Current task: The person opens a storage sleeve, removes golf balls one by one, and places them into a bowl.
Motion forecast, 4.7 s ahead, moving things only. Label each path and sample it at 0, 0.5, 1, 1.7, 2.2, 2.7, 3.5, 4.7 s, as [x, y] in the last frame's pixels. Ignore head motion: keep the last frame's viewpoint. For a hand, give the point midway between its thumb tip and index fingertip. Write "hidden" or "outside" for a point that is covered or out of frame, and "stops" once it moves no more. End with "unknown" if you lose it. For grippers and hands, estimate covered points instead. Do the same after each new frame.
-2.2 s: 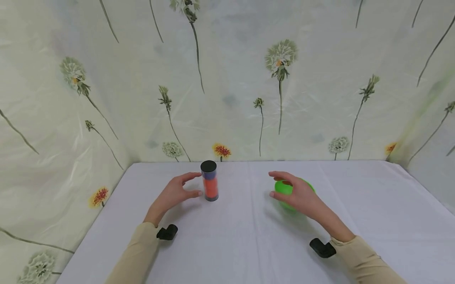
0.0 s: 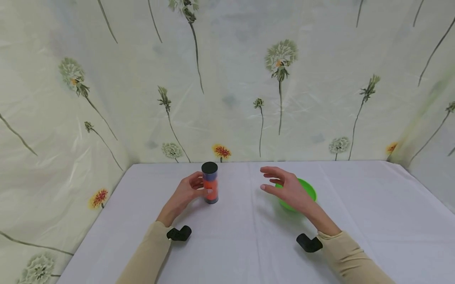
clear plastic storage sleeve: [210, 185] [213, 184] [218, 185] [222, 187] [223, 187] [220, 185] [220, 186] [218, 190]
black round cap: [210, 167] [217, 167] [225, 170] [235, 173] [239, 176] [240, 179] [242, 182] [243, 188]
blue golf ball: [210, 177] [215, 175] [222, 177] [230, 179] [232, 181] [232, 182] [233, 185] [232, 189]
orange golf ball: [211, 185] [213, 184] [218, 185] [222, 186] [223, 187] [220, 185] [220, 186] [218, 190]
left hand: [220, 181] [224, 180] [229, 181] [234, 183] [236, 185] [234, 185] [233, 187] [232, 190]
right hand: [268, 177] [265, 176] [260, 174] [250, 176] [248, 177] [248, 178] [248, 183] [251, 183]

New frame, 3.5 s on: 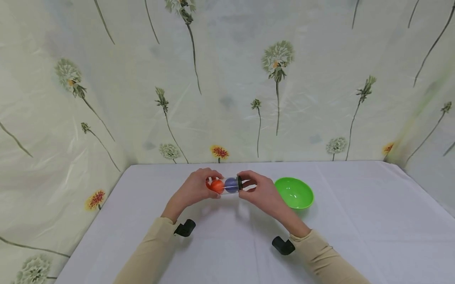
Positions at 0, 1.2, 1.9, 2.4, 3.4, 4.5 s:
clear plastic storage sleeve: [218, 186] [216, 191] [216, 191] [214, 191] [210, 188] [208, 190]
blue golf ball: [231, 185] [229, 190] [230, 190] [227, 189] [219, 183] [216, 184]
orange golf ball: [218, 186] [216, 191] [217, 191] [214, 191] [210, 188] [207, 190]
left hand: [231, 187] [230, 190] [230, 191] [227, 191] [222, 188] [219, 189]

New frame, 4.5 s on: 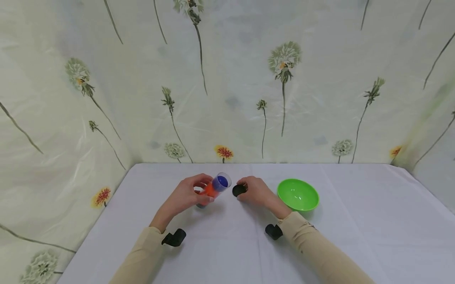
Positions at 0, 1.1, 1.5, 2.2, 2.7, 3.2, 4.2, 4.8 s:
blue golf ball: [220, 184] [220, 183] [220, 182] [223, 183] [226, 185] [228, 188] [226, 189] [235, 190]
orange golf ball: [212, 190] [212, 190] [212, 189] [213, 186] [214, 187] [216, 187] hidden [221, 188]
pinkish-red golf ball: hidden hidden hidden [204, 187] [204, 186] hidden hidden [210, 181]

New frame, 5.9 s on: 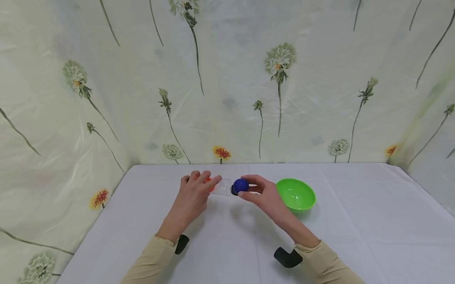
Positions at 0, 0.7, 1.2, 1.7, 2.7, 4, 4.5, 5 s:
blue golf ball: [241, 186] [262, 181] [280, 178] [292, 181] [295, 192] stops
right hand: [248, 183] [267, 179] [284, 176] [296, 179] [300, 191] [297, 183] [284, 181] [267, 181]

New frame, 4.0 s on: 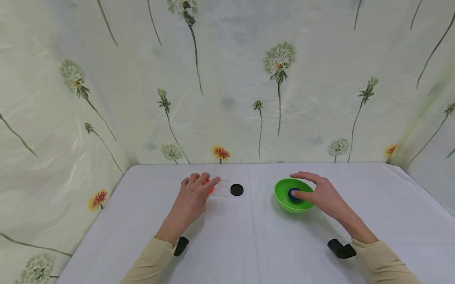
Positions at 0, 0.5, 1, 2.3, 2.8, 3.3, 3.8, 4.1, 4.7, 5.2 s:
orange golf ball: [210, 188] [211, 188] [210, 188] [212, 185] [217, 188] [232, 191] [233, 189] [235, 189] [240, 187] [247, 186]
right hand: [297, 183] [284, 182] [267, 181] [241, 188] [238, 188] [238, 189] [240, 188] [241, 188] [246, 185] [253, 184]

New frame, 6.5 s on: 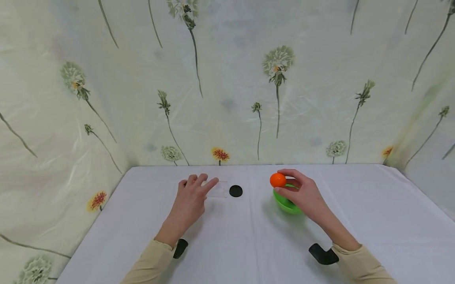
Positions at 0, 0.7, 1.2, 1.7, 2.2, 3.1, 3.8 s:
orange golf ball: [278, 181] [290, 182] [288, 187] [284, 191] [284, 193] [283, 200] [283, 200]
right hand: [283, 179] [294, 180] [293, 185] [291, 190] [291, 192] [287, 186] [272, 183]

